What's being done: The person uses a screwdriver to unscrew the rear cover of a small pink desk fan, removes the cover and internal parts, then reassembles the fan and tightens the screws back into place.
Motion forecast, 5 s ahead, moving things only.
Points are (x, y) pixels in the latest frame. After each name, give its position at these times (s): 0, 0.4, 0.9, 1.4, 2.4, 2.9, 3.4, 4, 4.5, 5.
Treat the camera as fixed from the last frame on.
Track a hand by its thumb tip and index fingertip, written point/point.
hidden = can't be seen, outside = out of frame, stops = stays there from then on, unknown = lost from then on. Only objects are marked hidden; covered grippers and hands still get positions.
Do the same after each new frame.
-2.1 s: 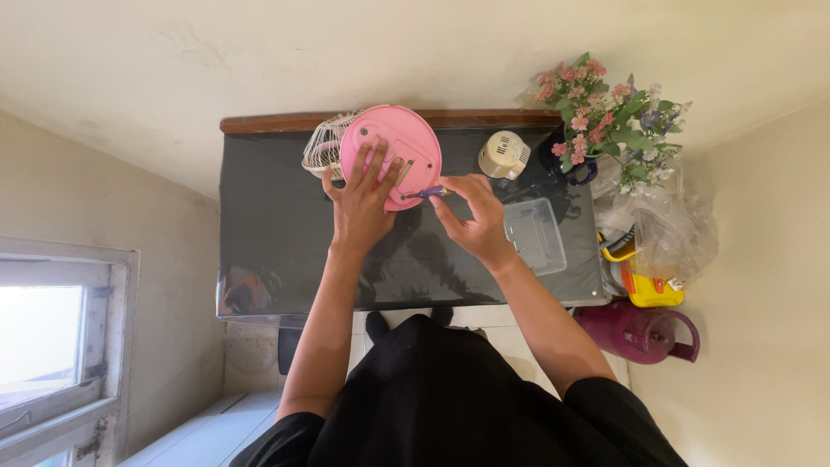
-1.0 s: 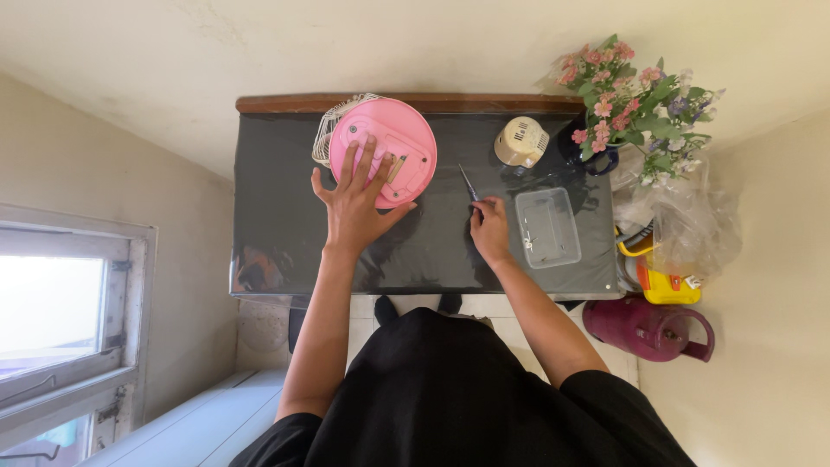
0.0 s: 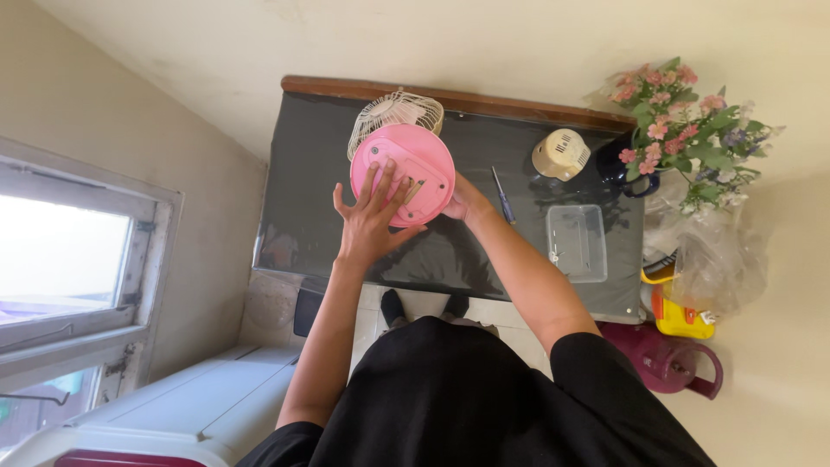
small pink and cream desk fan: (401, 162) (400, 162) (431, 152) (479, 135) (427, 143) (416, 154) (404, 165) (401, 165) (400, 160) (382, 153)
left hand: (427, 225)/(411, 175) (421, 229)/(408, 180) (420, 232)/(409, 188) (397, 188)/(410, 179) (381, 169)/(369, 140) (392, 170)/(378, 138) (395, 203)/(368, 151) (393, 198)/(347, 146) (392, 183)/(329, 140) (436, 195)/(425, 151)
right hand: (417, 151)/(391, 151) (408, 154)/(385, 157) (436, 164)/(449, 150) (465, 166)/(497, 144) (449, 171)/(473, 139) (438, 178)/(459, 152) (432, 191)/(440, 171) (431, 192)/(448, 164) (440, 198)/(453, 160) (482, 173)/(501, 136)

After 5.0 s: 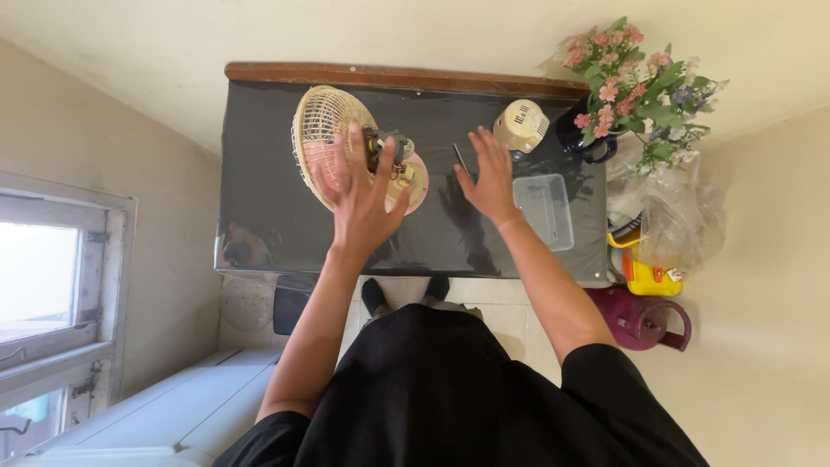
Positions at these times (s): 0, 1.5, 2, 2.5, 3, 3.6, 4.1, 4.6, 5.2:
cream vented motor cover: (520, 126) (451, 116) (396, 125) (398, 129) (392, 136) (387, 139) stops
left hand: (405, 187)/(389, 142) (412, 179)/(404, 144) (401, 159)/(358, 113) (394, 149)/(375, 117) (393, 153)/(379, 124) (353, 137)/(305, 94) stops
right hand: (451, 160)/(467, 120) (450, 130)/(478, 87) (404, 152)/(427, 99) (402, 156)/(430, 105) (400, 162)/(423, 110) (392, 169)/(409, 95) (394, 169)/(407, 98) stops

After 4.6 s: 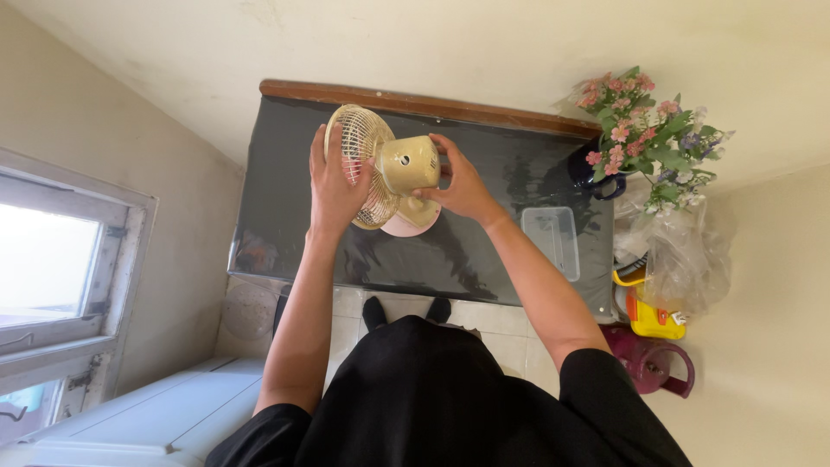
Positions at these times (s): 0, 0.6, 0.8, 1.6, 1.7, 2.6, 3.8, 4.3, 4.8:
cream vented motor cover: (409, 163) (407, 166) (407, 167) (404, 168) (404, 170) (405, 169) (414, 187) stops
left hand: (370, 159)/(336, 118) (369, 161)/(337, 121) (371, 162)/(338, 122) (371, 165)/(324, 126) (370, 165)/(326, 127) (370, 162)/(325, 122) (437, 201)/(431, 156) (472, 235)/(483, 196) (475, 264)/(501, 231)
right hand: (409, 194)/(428, 129) (410, 199)/(426, 133) (409, 197)/(427, 135) (408, 199)/(420, 137) (409, 201)/(420, 139) (406, 199)/(418, 136) (429, 207)/(446, 161) (471, 227)/(480, 197) (521, 258)/(521, 244)

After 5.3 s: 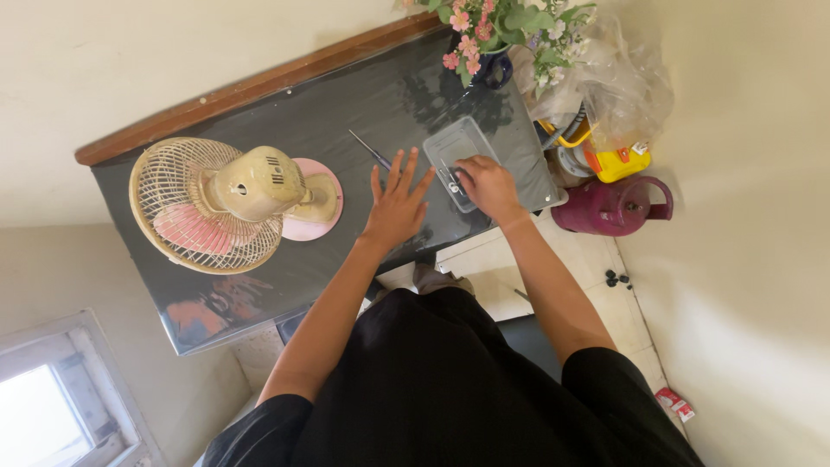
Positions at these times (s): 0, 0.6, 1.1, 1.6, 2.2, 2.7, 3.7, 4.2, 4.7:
small pink and cream desk fan: (226, 204) (226, 204) (190, 206) (197, 201) (194, 207) (198, 209) (203, 210) (199, 212) (180, 222)
cream vented motor cover: (258, 183) (258, 183) (225, 188) (226, 187) (223, 200) (227, 200) (232, 205) (224, 207) (194, 219)
small metal screw: (456, 174) (411, 158) (368, 144) (285, 152) (284, 172) (286, 173) (296, 173) (284, 173) (266, 185)
left hand: (430, 201)/(441, 159) (399, 209)/(405, 174) (305, 172)/(221, 156) (291, 172)/(222, 158) (292, 186)/(231, 163) (294, 188)/(236, 167) (303, 189)/(243, 167) (296, 191)/(235, 172) (271, 199)/(210, 182)
right hand: (453, 170)/(449, 158) (429, 163)/(430, 158) (370, 150)/(369, 139) (287, 152)/(279, 140) (288, 171)/(279, 161) (294, 174)/(285, 165) (295, 171)/(293, 168) (281, 171)/(284, 161) (271, 187)/(263, 179)

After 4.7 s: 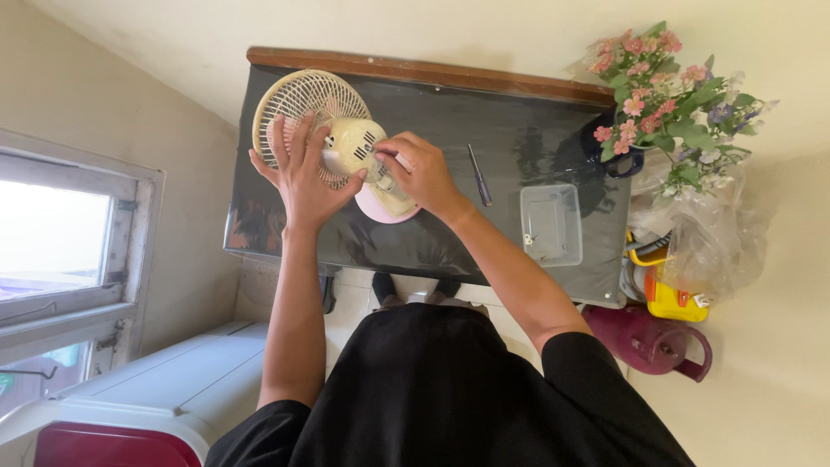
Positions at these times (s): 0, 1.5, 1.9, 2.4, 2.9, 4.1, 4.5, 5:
cream vented motor cover: (354, 147) (342, 154) (342, 156) (341, 158) (343, 156) (346, 155) (349, 155) (355, 154)
small metal screw: (375, 153) (357, 164) (358, 168) (357, 169) (358, 164) (357, 164) (361, 164) (369, 159)
left hand: (368, 166)/(330, 125) (351, 183)/(319, 129) (354, 188)/(318, 136) (350, 188)/(317, 133) (354, 186)/(317, 134) (356, 186)/(320, 136) (363, 186)/(326, 137) (368, 181)/(328, 136)
right hand: (377, 156)/(376, 146) (362, 169)/(365, 163) (362, 173)/(363, 167) (363, 175)/(366, 170) (364, 169)/(366, 166) (363, 170)/(366, 164) (366, 168)/(371, 158) (373, 166)/(374, 157)

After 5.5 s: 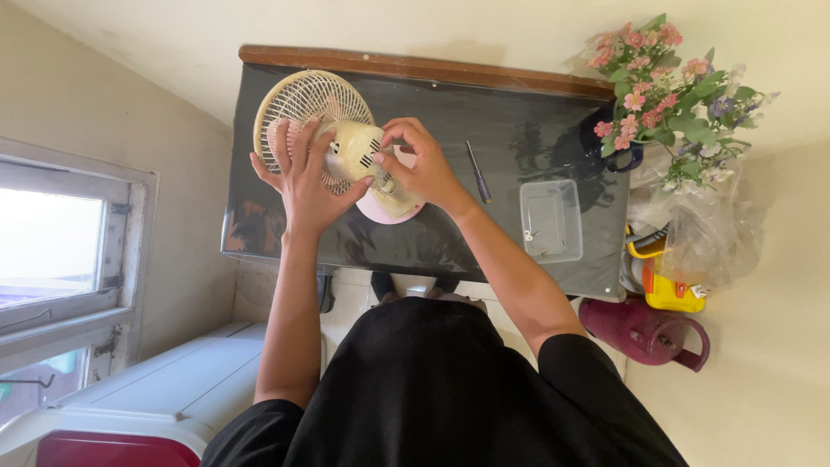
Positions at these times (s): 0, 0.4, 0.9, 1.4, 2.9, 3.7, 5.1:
small pink and cream desk fan: (327, 143) (328, 143) (333, 144) (338, 144) (338, 140) (344, 139) (351, 141)
blue-handled screwdriver: (477, 173) (477, 173) (477, 173) (477, 173) (464, 152) (445, 155) (453, 163)
cream vented motor cover: (357, 150) (359, 150) (365, 149) (372, 149) (378, 143) (385, 141) (393, 147)
small metal screw: (373, 154) (376, 155) (385, 156) (393, 155) hidden (404, 146) (414, 153)
left hand: (373, 175)/(332, 134) (376, 172)/(335, 134) (380, 162)/(343, 135) (389, 158)/(350, 144) (387, 149)/(357, 127) (396, 146)/(365, 127) (408, 162)/(375, 133)
right hand: (378, 158)/(385, 146) (379, 161)/(382, 150) (387, 156)/(390, 148) (394, 159)/(397, 150) (467, 158)/(467, 144) (456, 165)/(447, 150) (458, 173)/(459, 161)

